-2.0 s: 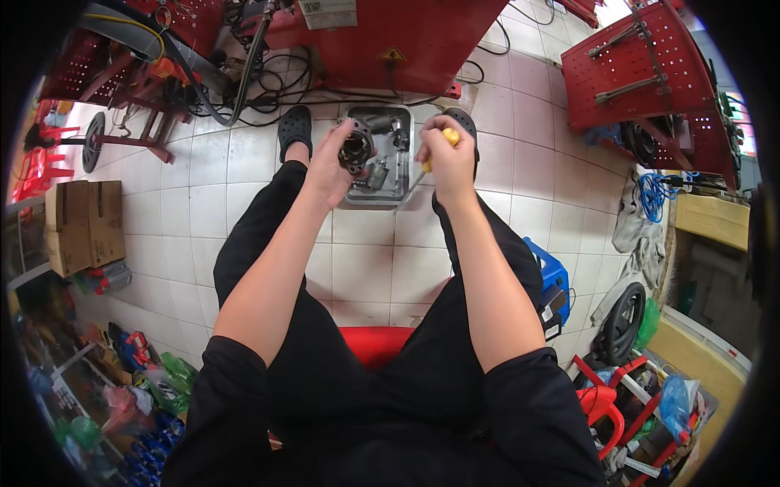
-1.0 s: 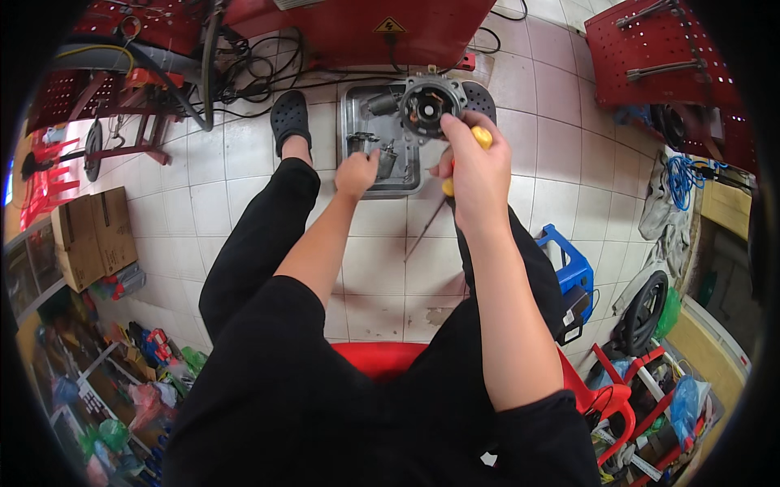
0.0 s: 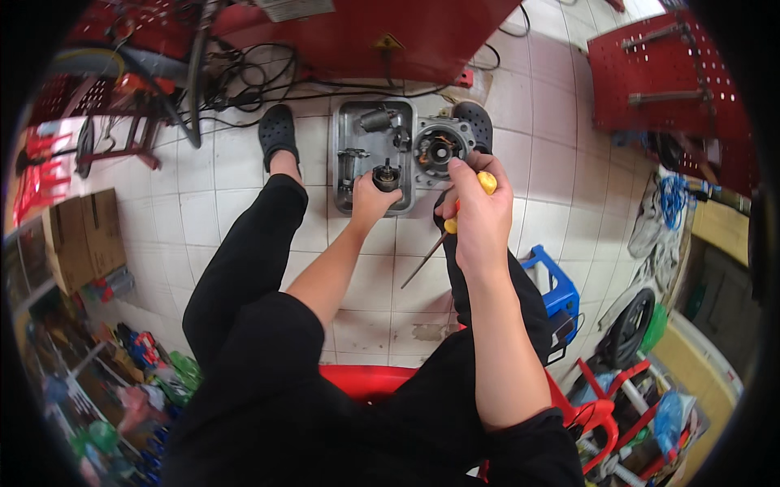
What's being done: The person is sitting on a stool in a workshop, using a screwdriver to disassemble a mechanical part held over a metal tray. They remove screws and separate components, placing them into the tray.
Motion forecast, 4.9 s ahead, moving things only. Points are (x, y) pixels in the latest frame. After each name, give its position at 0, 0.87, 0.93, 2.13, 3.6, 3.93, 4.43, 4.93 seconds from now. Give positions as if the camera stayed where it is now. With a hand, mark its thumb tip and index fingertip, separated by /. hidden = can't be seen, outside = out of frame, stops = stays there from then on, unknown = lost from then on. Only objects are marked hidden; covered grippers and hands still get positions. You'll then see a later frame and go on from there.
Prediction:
long screwdriver with yellow and red handle: (448, 229) (439, 228) (439, 231) (428, 242) (435, 246) (430, 251) stops
silver starter motor end cap: (442, 152) (412, 149) (411, 151) (406, 162) (391, 182) (385, 187) stops
dark cylindrical starter motor body: (386, 179) (339, 213) (339, 213) (337, 217) (327, 230) stops
left hand: (398, 191)/(380, 174) (362, 209)/(346, 157) (360, 206)/(348, 156) (345, 185)/(355, 158) (350, 208)/(353, 168) (345, 208)/(353, 172) (346, 212)/(346, 177) (347, 218)/(347, 173)
right hand: (452, 160)/(456, 160) (414, 170)/(429, 141) (412, 173)/(429, 143) (399, 180)/(425, 156) (382, 206)/(399, 150) (372, 215)/(391, 157) (367, 214)/(386, 160) (373, 193)/(393, 162)

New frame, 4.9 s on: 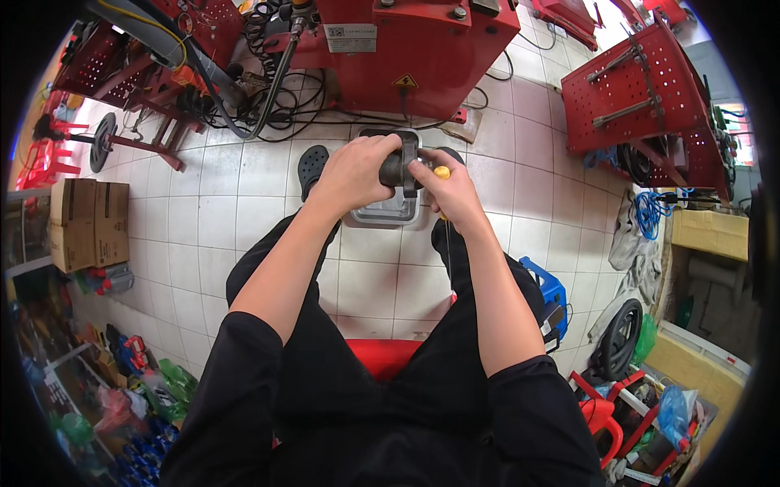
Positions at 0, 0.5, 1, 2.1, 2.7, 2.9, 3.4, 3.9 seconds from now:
long screwdriver with yellow and red handle: (445, 215) (442, 212) (461, 180) (420, 181) (433, 198) (415, 220) (412, 204) (419, 222)
silver starter motor end cap: (412, 164) (408, 154) (386, 124) (332, 100) (330, 108) (337, 113) (342, 120) (344, 109)
dark cylindrical starter motor body: (391, 169) (386, 160) (375, 146) (347, 132) (338, 139) (345, 144) (348, 148) (353, 141)
left hand: (386, 187)/(392, 152) (397, 177)/(395, 133) (403, 158)/(382, 117) (308, 93)/(355, 97) (293, 101)/(350, 107) (305, 112)/(356, 114) (309, 113)/(360, 117) (317, 112)/(365, 112)
right hand: (410, 163)/(417, 156) (399, 183)/(417, 134) (429, 164)/(440, 138) (431, 214)/(439, 203) (423, 176)/(425, 186) (407, 204)/(412, 206) (408, 204)/(410, 207) (402, 205)/(404, 214)

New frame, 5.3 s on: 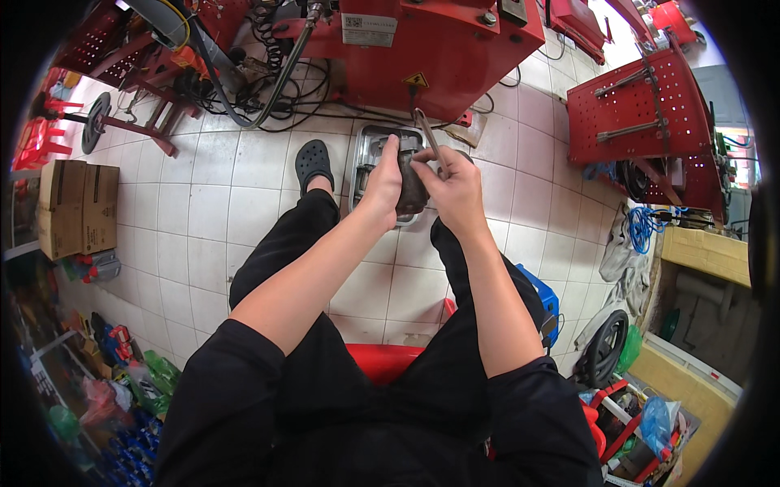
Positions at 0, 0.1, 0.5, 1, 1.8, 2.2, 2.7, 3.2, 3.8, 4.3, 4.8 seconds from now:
long screwdriver with yellow and red handle: (436, 155) (436, 155) (447, 155) (438, 152) (427, 155) (423, 162) (422, 165) (422, 155) (395, 204) (400, 202) (399, 198)
silver starter motor end cap: (408, 158) (409, 159) (411, 160) (413, 163) (399, 143) (401, 149) (401, 153) (404, 155) (321, 102) (337, 102) (339, 102)
dark cylindrical starter motor body: (411, 189) (412, 191) (413, 190) (414, 195) (402, 178) (406, 184) (407, 187) (406, 191) (340, 129) (353, 131) (354, 131)
left hand: (390, 136)/(417, 156) (391, 138)/(418, 159) (392, 138)/(417, 155) (391, 142)/(418, 157) (378, 137)/(395, 148) (391, 139)/(394, 152) (392, 140)/(398, 155) (384, 146)/(425, 153) (301, 102)/(337, 109) (315, 101)/(350, 110) (317, 101)/(341, 112)
right hand: (418, 165)/(421, 158) (418, 164)/(422, 158) (420, 162)/(428, 156) (418, 160)/(429, 158) (412, 166)/(419, 167) (409, 165)/(418, 168) (412, 164)/(418, 163) (407, 162)/(428, 155) (388, 195)/(393, 197) (391, 190)/(395, 192) (393, 190)/(399, 191)

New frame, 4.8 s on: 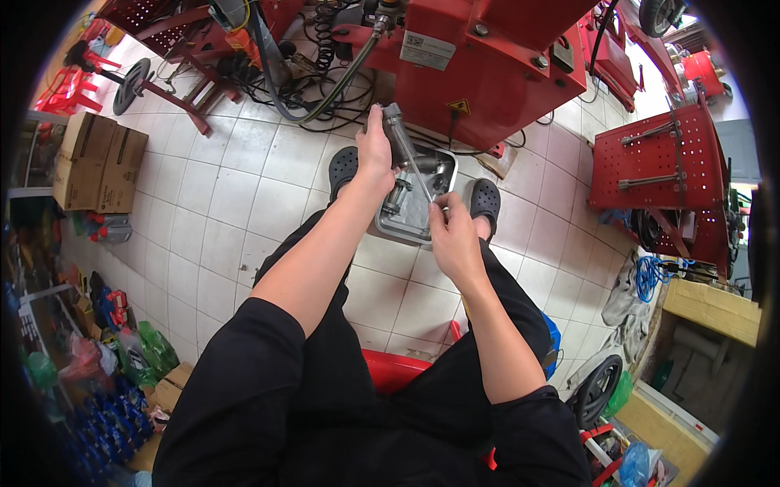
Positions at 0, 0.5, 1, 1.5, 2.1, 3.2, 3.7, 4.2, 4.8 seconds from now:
silver starter motor end cap: (390, 114) (389, 113) (394, 113) (399, 115) (403, 117) (410, 120) (414, 122) (417, 123) (420, 126)
dark cylindrical starter motor body: (400, 145) (399, 142) (402, 144) (406, 146) (409, 148) (414, 150) (418, 152) (420, 154) (423, 157)
left hand: (370, 109)/(390, 125) (370, 109)/(390, 122) (372, 111)/(391, 122) (377, 112)/(396, 124) (382, 112)/(397, 124) (390, 114)/(400, 124) (394, 115)/(403, 126) (396, 117)/(408, 127) (405, 118)/(409, 126)
right hand: (432, 207)/(436, 209) (426, 209)/(432, 217) (424, 203)/(426, 211) stops

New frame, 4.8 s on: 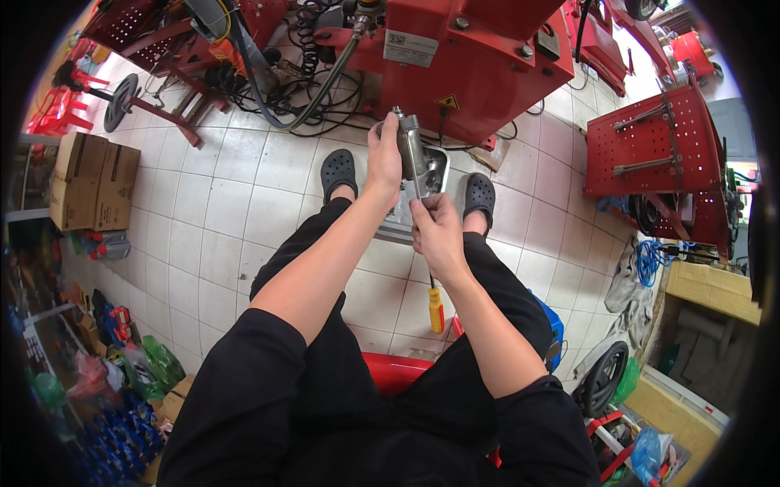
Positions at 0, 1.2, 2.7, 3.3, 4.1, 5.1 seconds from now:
long screwdriver with yellow and red handle: (423, 220) (417, 232) (440, 251) (423, 279) (415, 271) (425, 276)
silver starter motor end cap: (407, 124) (406, 130) (388, 116) (388, 111) (387, 112) (398, 112)
dark cylindrical starter motor body: (412, 155) (410, 161) (398, 149) (398, 144) (396, 146) (406, 145)
left hand: (390, 117)/(396, 124) (382, 123)/(408, 133) (358, 105)/(407, 121) (353, 101)/(407, 114) (354, 101)/(406, 118) (365, 100)/(415, 117)
right hand: (418, 197)/(414, 209) (416, 192)/(411, 216) (437, 221)/(430, 225) (414, 263)/(414, 270) (410, 259)/(408, 267) (419, 263)/(414, 268)

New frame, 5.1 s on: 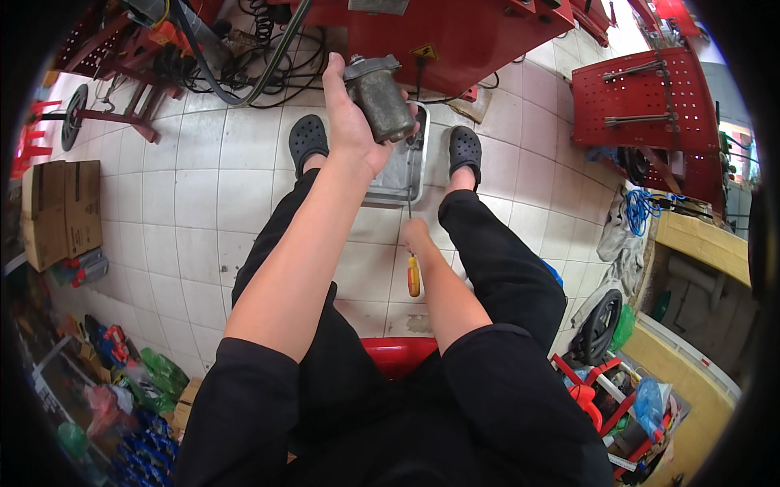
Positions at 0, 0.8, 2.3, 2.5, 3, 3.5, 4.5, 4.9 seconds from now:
long screwdriver with yellow and red handle: (411, 240) (458, 220) (475, 213) (477, 213) (470, 217) (461, 225) (430, 195) (428, 201)
silver starter motor end cap: (370, 68) (346, 79) (362, 71) (363, 71) (379, 76) (386, 76) (343, 71) (349, 75)
dark cylindrical starter motor body: (384, 107) (364, 111) (379, 109) (382, 110) (387, 115) (389, 117) (360, 106) (358, 110)
left hand: (328, 58)/(391, 72) (312, 76)/(381, 77) (322, 69)/(400, 68) (326, 66)/(402, 68) (345, 62)/(406, 70) (354, 65)/(406, 73) (306, 65)/(371, 73) (318, 69)/(368, 81)
right hand: (403, 227)/(399, 232) (447, 198)/(433, 203) (470, 207)/(457, 210) (472, 207)/(456, 211) (467, 204)/(450, 212) (455, 206)/(438, 208) (427, 198)/(412, 203) (424, 195)/(410, 208)

